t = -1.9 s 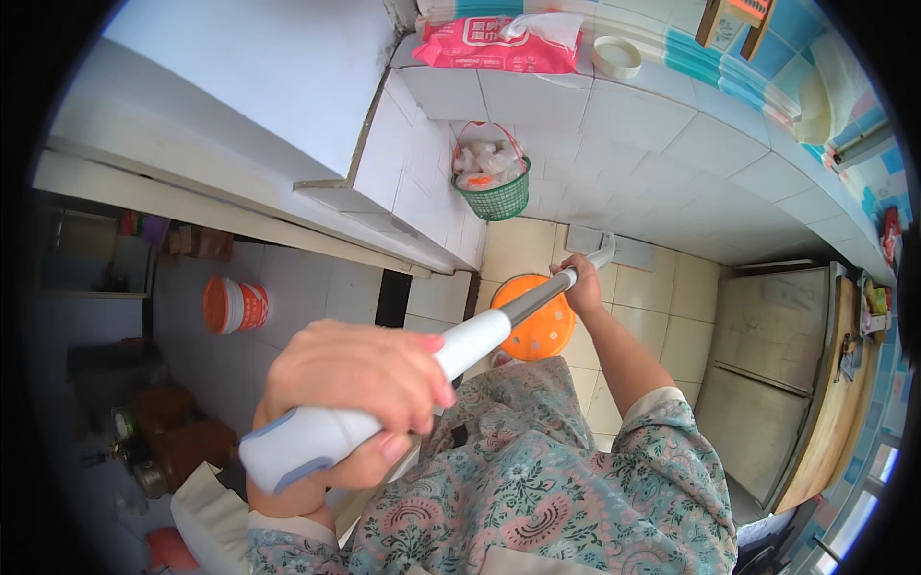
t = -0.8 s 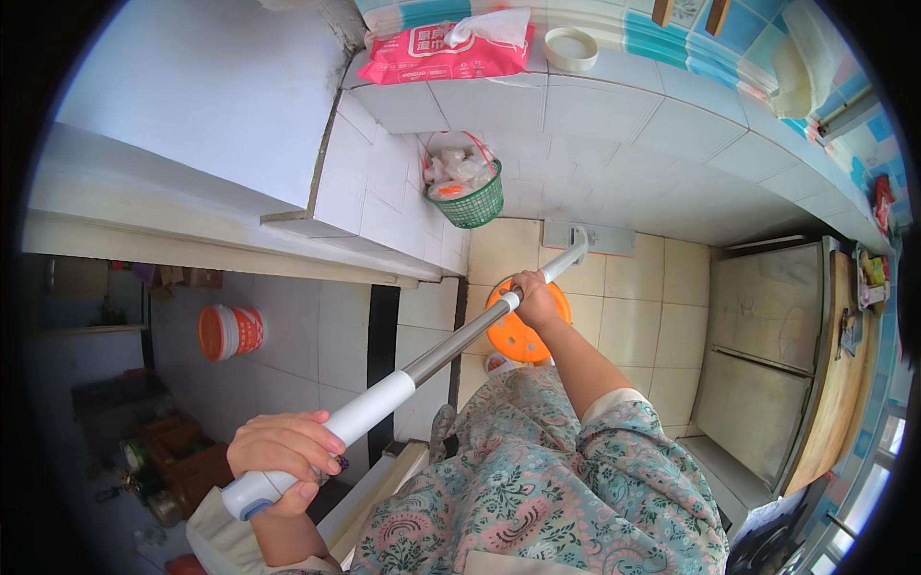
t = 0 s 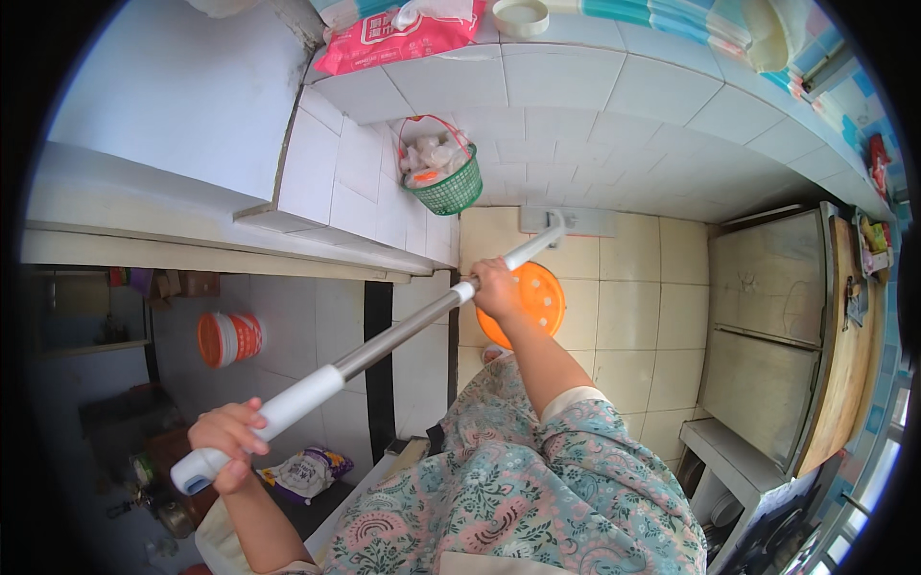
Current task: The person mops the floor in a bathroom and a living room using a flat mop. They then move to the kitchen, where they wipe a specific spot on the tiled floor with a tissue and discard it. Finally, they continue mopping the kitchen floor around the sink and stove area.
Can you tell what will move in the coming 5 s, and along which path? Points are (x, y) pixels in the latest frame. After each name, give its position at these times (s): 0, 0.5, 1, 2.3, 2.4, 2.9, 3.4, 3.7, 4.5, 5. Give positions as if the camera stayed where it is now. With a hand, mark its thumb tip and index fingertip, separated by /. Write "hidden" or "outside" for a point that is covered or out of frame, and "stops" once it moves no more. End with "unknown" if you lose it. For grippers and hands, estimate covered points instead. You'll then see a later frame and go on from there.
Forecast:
white and grey flat mop: (449, 300) (557, 292) (529, 392) (692, 311) (705, 312) (721, 404) (545, 436) (592, 445) (672, 546) (606, 571)
left hand: (245, 465)/(242, 453) (401, 435)/(395, 423) (318, 496)/(325, 478) (713, 558)/(668, 507) (787, 491)/(747, 447) (778, 520)/(768, 487) outside outside outside outside
right hand: (474, 279)/(476, 277) (560, 281)/(571, 277) (547, 371)/(550, 365) (632, 281)/(634, 275) (641, 281)/(644, 276) (669, 348)/(673, 357) (534, 362)/(543, 367) (574, 365)/(581, 363) (658, 473)/(663, 478) (606, 496)/(604, 506)

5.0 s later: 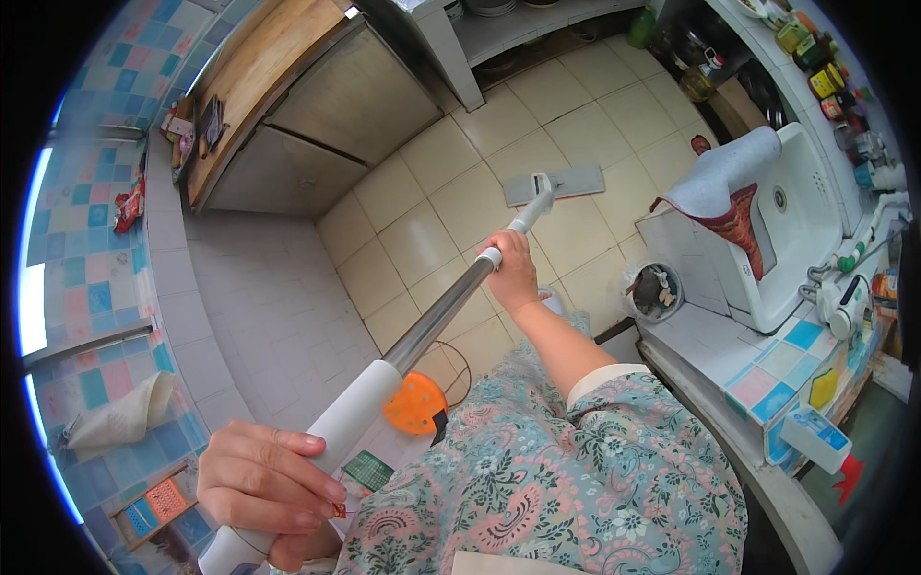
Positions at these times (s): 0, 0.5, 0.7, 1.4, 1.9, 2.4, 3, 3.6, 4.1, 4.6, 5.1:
white and grey flat mop: (481, 269) (485, 444) (493, 454) (593, 427) (529, 375) (530, 367) (535, 371) (593, 363) (558, 369) (730, 435) (713, 426)
left hand: (316, 541)/(301, 514) outside outside unknown
right hand: (482, 252)/(494, 245) (503, 369)/(508, 365) (504, 371)/(506, 370) (515, 352)/(520, 347) (470, 327)/(478, 319) (461, 314)/(481, 308) (462, 315)/(484, 310) (487, 315)/(504, 308) (562, 375)/(579, 364) (642, 383)/(655, 382) (639, 352)/(653, 358)

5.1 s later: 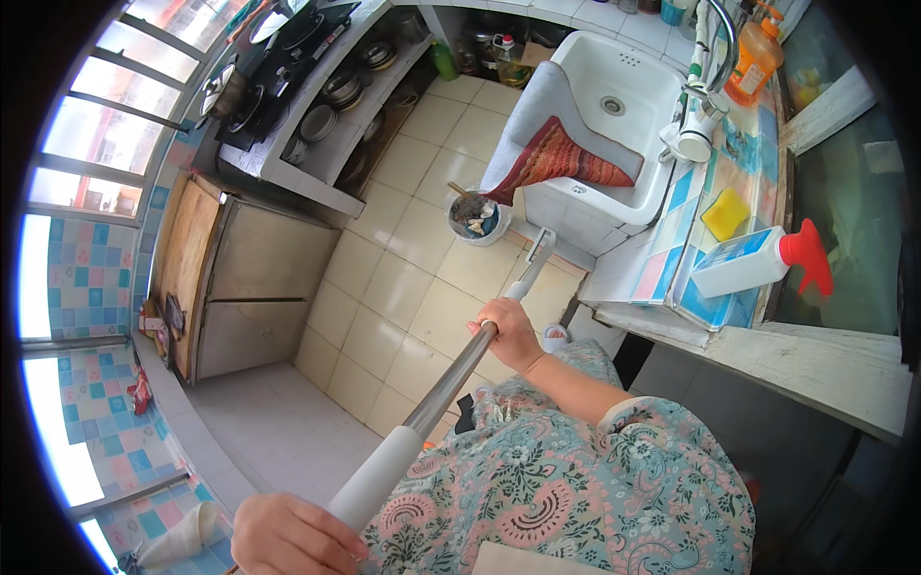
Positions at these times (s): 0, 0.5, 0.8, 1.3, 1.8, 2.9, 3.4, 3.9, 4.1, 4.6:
white and grey flat mop: (479, 341) (448, 358) (464, 357) (433, 411) (465, 357) (408, 440) (360, 483) (368, 436) (348, 463) (313, 492)
left hand: outside (335, 546)/(316, 545) (349, 558)/(331, 541) outside (347, 551)/(325, 541) outside outside outside outside outside
right hand: (471, 324)/(485, 322) (454, 338)/(467, 333) (472, 325)/(480, 322) (443, 360)/(455, 359) (466, 329)/(479, 326) (433, 395)/(437, 394) (382, 455)/(382, 452) (401, 402)/(400, 402) (383, 434)/(383, 432) (353, 468)/(348, 466)

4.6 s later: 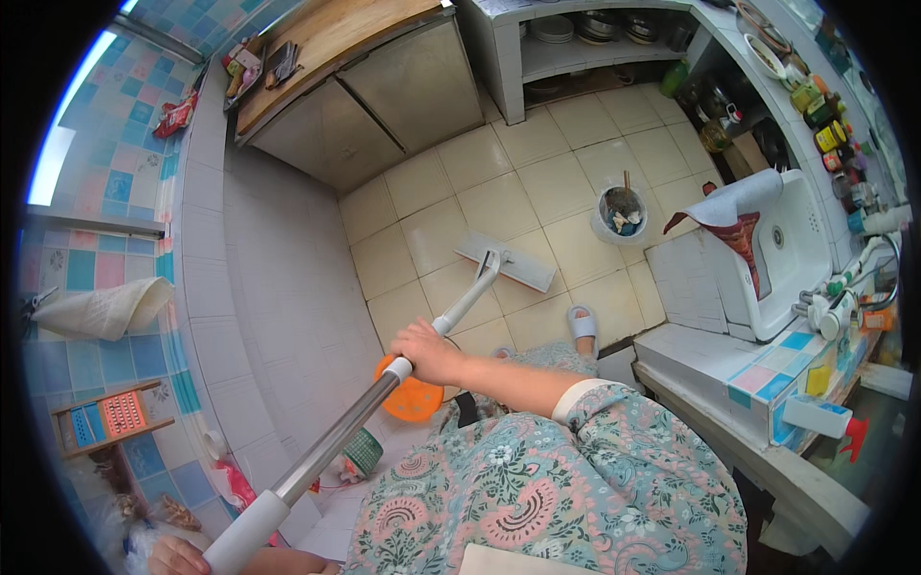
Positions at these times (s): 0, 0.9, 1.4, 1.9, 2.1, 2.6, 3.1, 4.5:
white and grey flat mop: (387, 381) (431, 318) (451, 294) (526, 237) (537, 219) (519, 241) (491, 256) (684, 173)
left hand: outside (206, 558)/(212, 545) (195, 425)/(170, 428) (597, 14)/(435, 34) outside (561, 39)/(404, 38) (340, 142)/(259, 143) (719, 251)/(705, 249)
right hand: (404, 361)/(402, 357) (435, 344)/(427, 328) (443, 317)/(438, 301) (467, 282)/(465, 267) (472, 272)/(470, 257) (463, 281)/(462, 266) (449, 290)/(448, 275) (646, 192)/(646, 180)

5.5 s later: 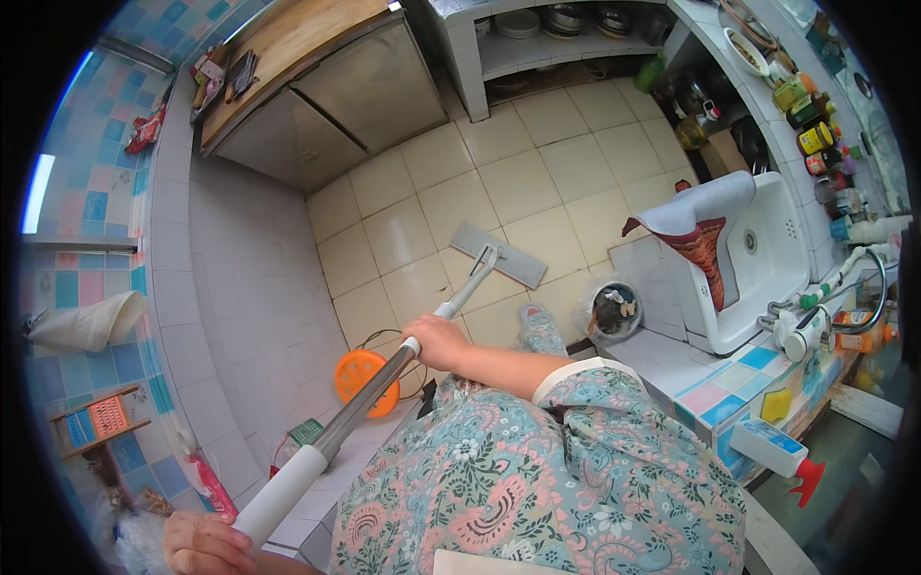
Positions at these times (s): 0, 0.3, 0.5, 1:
white and grey flat mop: (401, 358) (420, 342) (488, 319) (366, 366)
left hand: outside/(234, 570) (246, 552)/(232, 539) (332, 488)/(323, 481) (234, 564)/(220, 551)
right hand: (416, 351)/(411, 345) (442, 325)/(438, 322) (494, 302)/(498, 298) (378, 352)/(381, 348)

